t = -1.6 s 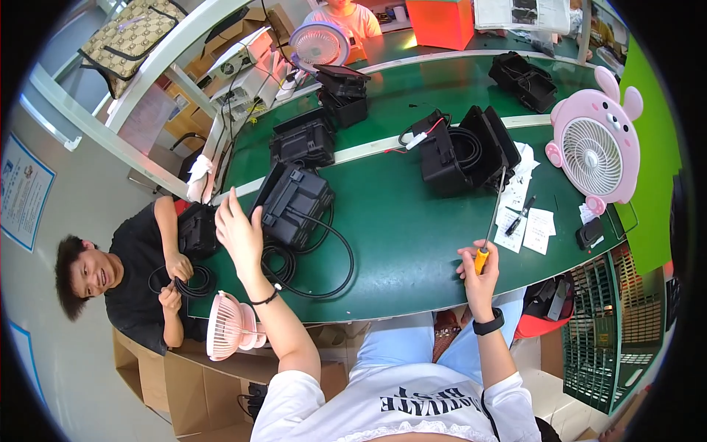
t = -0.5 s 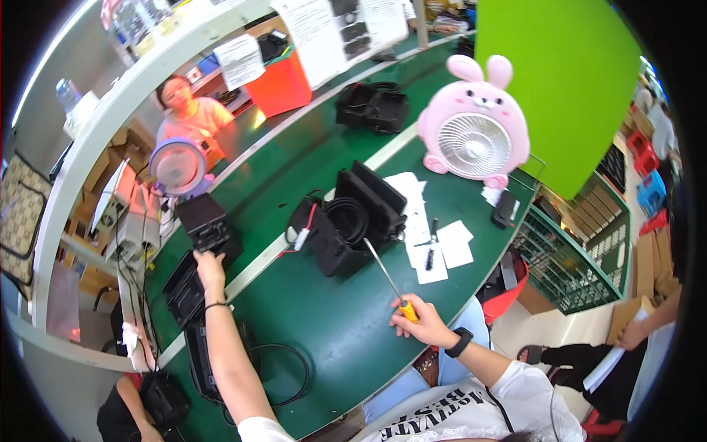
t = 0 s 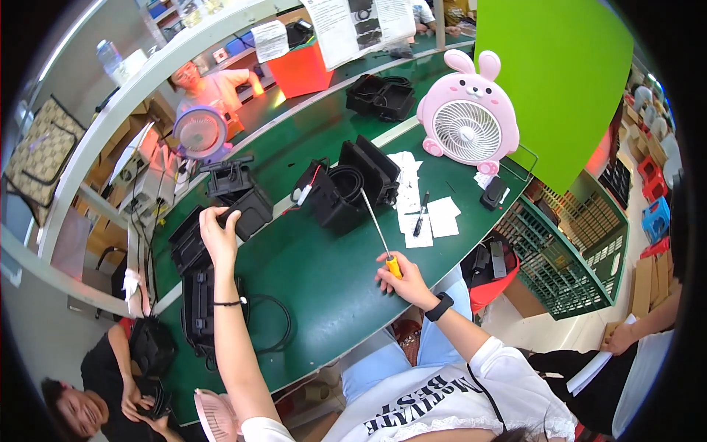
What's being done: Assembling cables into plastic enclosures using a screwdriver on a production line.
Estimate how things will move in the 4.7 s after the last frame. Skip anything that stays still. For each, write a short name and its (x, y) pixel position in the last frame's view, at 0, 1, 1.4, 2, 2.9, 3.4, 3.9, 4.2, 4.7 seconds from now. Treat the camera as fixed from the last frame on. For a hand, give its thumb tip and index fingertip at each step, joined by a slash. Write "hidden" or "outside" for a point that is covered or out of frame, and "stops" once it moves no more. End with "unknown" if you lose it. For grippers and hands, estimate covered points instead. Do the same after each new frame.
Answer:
yellow-handled screwdriver: (386, 248) (425, 280) (425, 264) (417, 260) (418, 260) (418, 257) (411, 249) (412, 249) (404, 239)
black hinged plastic enclosure: (240, 201) (360, 293) (361, 296) (350, 289) stops
coiled black cable: hidden hidden hidden (378, 315) (276, 332) stops
left hand: (236, 213)/(224, 212) (355, 332)/(351, 318) (327, 317)/(350, 312) (381, 332)/(372, 303) (368, 364)/(390, 355) (341, 357)/(358, 347) (337, 350)/(356, 344) (337, 350)/(344, 348) (326, 316)/(320, 295)
right hand: (380, 271)/(378, 260) (405, 305)/(414, 276) (404, 283)/(410, 259) (402, 286)/(408, 267) (403, 285)/(409, 268) (402, 282)/(408, 265) (395, 274)/(402, 256) (395, 274)/(402, 255) (391, 268)/(396, 249)

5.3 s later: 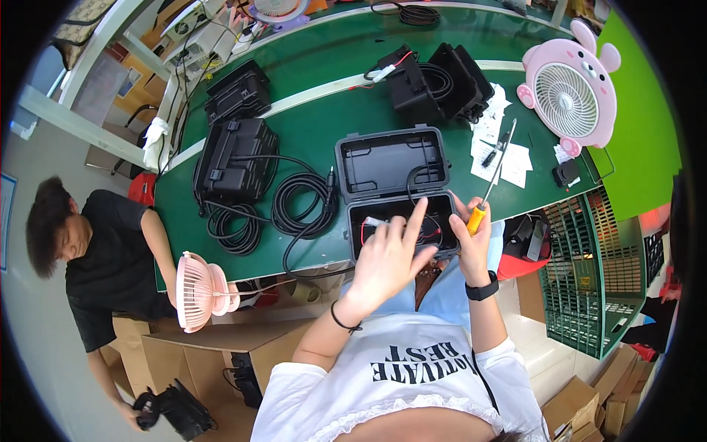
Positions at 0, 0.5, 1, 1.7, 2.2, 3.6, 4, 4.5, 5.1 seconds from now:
yellow-handled screwdriver: (485, 199) (473, 131) (493, 140) (508, 169) (511, 181) (465, 212) (477, 216) (470, 213) (419, 232)
left hand: (428, 247)/(426, 201) (405, 253)/(443, 225) (416, 261)/(432, 229) (387, 253)/(374, 226) (378, 257)/(373, 244) (368, 213)/(357, 200) (358, 211)/(335, 182) (359, 217)/(332, 180) (352, 218)/(326, 189)
right hand: (452, 217)/(468, 203) (455, 150)/(466, 142) (460, 166)/(477, 151) (469, 189)/(487, 182) (472, 199)/(487, 192) (435, 226)/(457, 220) (437, 227)/(464, 223) (428, 226)/(452, 218) (440, 236)/(439, 224)

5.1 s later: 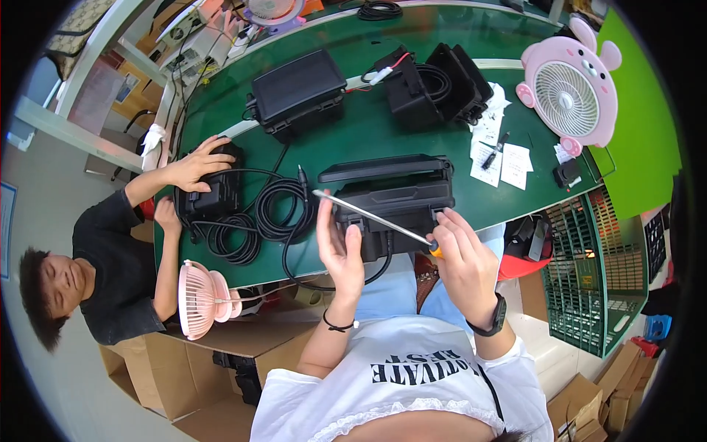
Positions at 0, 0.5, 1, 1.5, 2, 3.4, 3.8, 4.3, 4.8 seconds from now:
yellow-handled screwdriver: (420, 239) (422, 232) (451, 206) (442, 233) (431, 239) (419, 248) (426, 250) (403, 254) (405, 257)
black hinged plastic enclosure: (390, 204) (395, 203) (390, 191) (351, 189) stops
left hand: (352, 225)/(326, 196) (361, 213)/(345, 187) (357, 200)/(335, 181) (336, 207)/(314, 183) (361, 179)/(348, 146) (315, 171)/(324, 164) (311, 170)/(320, 165) (312, 171)/(322, 166) (335, 176)/(327, 167)
right hand: (441, 242)/(440, 231) (446, 240)/(441, 231) (446, 221)/(454, 209) (449, 246)/(452, 231) (441, 253)/(444, 240) (427, 262)/(428, 245) (432, 265)/(430, 249) (417, 277)/(416, 256) (416, 278)/(416, 255)

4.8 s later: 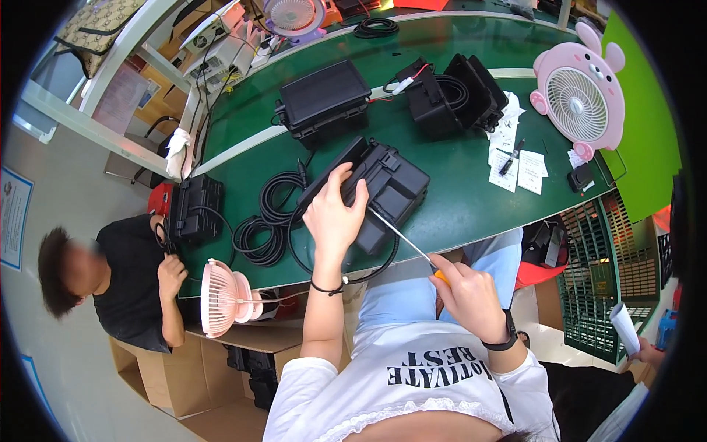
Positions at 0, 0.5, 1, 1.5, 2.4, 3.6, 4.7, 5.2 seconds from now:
yellow-handled screwdriver: (426, 259) (445, 281) (486, 206) (494, 204) (483, 193) (481, 189) stops
black hinged plastic enclosure: (371, 193) (376, 201) (402, 233) (413, 237) (390, 171) (370, 165) (331, 141) (304, 124)
black hinged plastic enclosure: (325, 103) (325, 103) (325, 103) (325, 103) (325, 103) (257, 128) (233, 148) (233, 148)
left hand: (360, 181)/(351, 173) (355, 185)/(355, 181) (396, 243)/(394, 239) (395, 257)/(345, 239) (392, 215)/(342, 177) (271, 135)/(262, 100) (327, 161)/(315, 122) (413, 123)/(402, 83)
right hand: (437, 279)/(437, 256) (454, 298)/(459, 277) (469, 215)/(476, 208) (471, 213)/(484, 205) (468, 196)/(476, 195) (465, 199)/(472, 197) stops

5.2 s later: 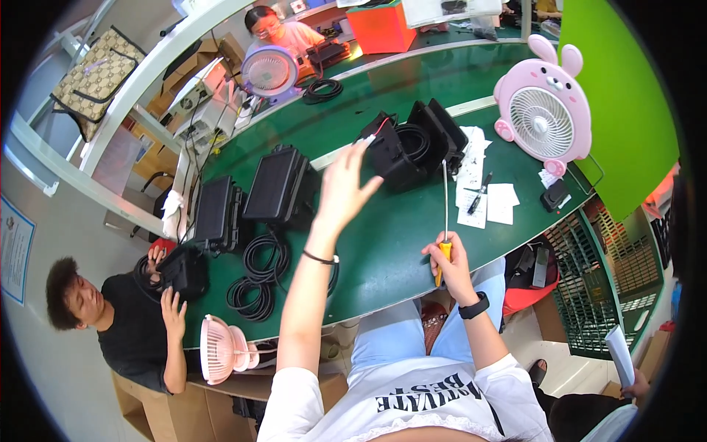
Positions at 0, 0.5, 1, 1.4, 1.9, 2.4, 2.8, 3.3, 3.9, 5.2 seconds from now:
yellow-handled screwdriver: (445, 234) (455, 230) (459, 219) (465, 234) (471, 246) (470, 247) (472, 247) (467, 243) (464, 222) (462, 223)
black hinged plastic enclosure: (415, 145) (394, 174) (403, 209) (398, 231) (401, 234) (400, 236) (402, 239) (396, 235) (396, 229) (400, 226)
coiled black cable: (412, 141) (388, 175) (396, 206) (391, 238) (405, 247) (307, 263) (333, 280) stops
left hand: (376, 180)/(361, 143) (409, 227)/(397, 189) (392, 242)/(384, 220) (399, 281)/(386, 268) (392, 249)/(380, 218) (313, 283)/(293, 285) (366, 303)/(363, 300) (376, 304)/(385, 301) (365, 275)/(354, 272) (378, 256)/(385, 243)
right hand: (432, 245)/(437, 241) (443, 233)/(443, 226) (444, 223)/(451, 224) (447, 249)/(458, 239) (451, 262)/(463, 251) (451, 263)/(463, 252) (455, 263)/(464, 253) (449, 257)/(461, 249) (443, 240)/(456, 232) (445, 237)/(454, 233)

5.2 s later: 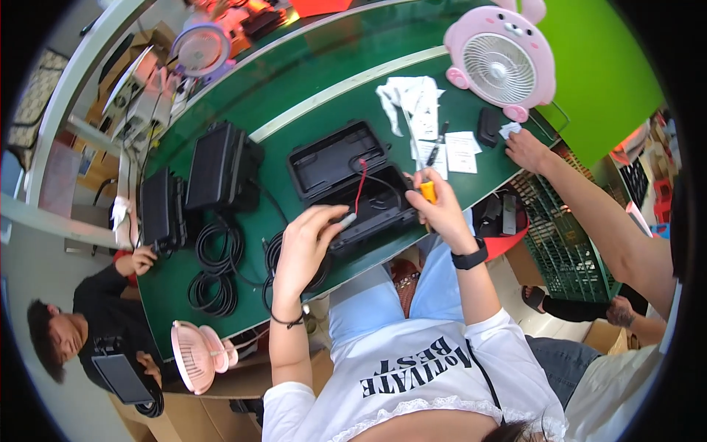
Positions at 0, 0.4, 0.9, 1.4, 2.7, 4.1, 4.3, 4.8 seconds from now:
yellow-handled screwdriver: (423, 177) (437, 193) (439, 190) (438, 190) (440, 133) (439, 152) (447, 164) (452, 183)
black hinged plastic enclosure: (356, 188) (353, 191) (355, 189) (356, 189) (368, 208) (360, 188) (360, 189) (360, 199)
left hand: (337, 225)/(341, 209) (358, 231)/(356, 205) (330, 250)/(311, 247) (383, 251)/(356, 203) (370, 261)/(398, 231) (384, 252)/(380, 216) (377, 257)/(361, 209) (347, 262)/(336, 251)
right hand: (407, 194)/(416, 188) (417, 206)/(430, 203) (418, 203)/(431, 201) (418, 204)/(432, 201) (415, 154)/(435, 146) (416, 164)/(433, 165) (422, 175)/(440, 176) (425, 192)/(445, 196)

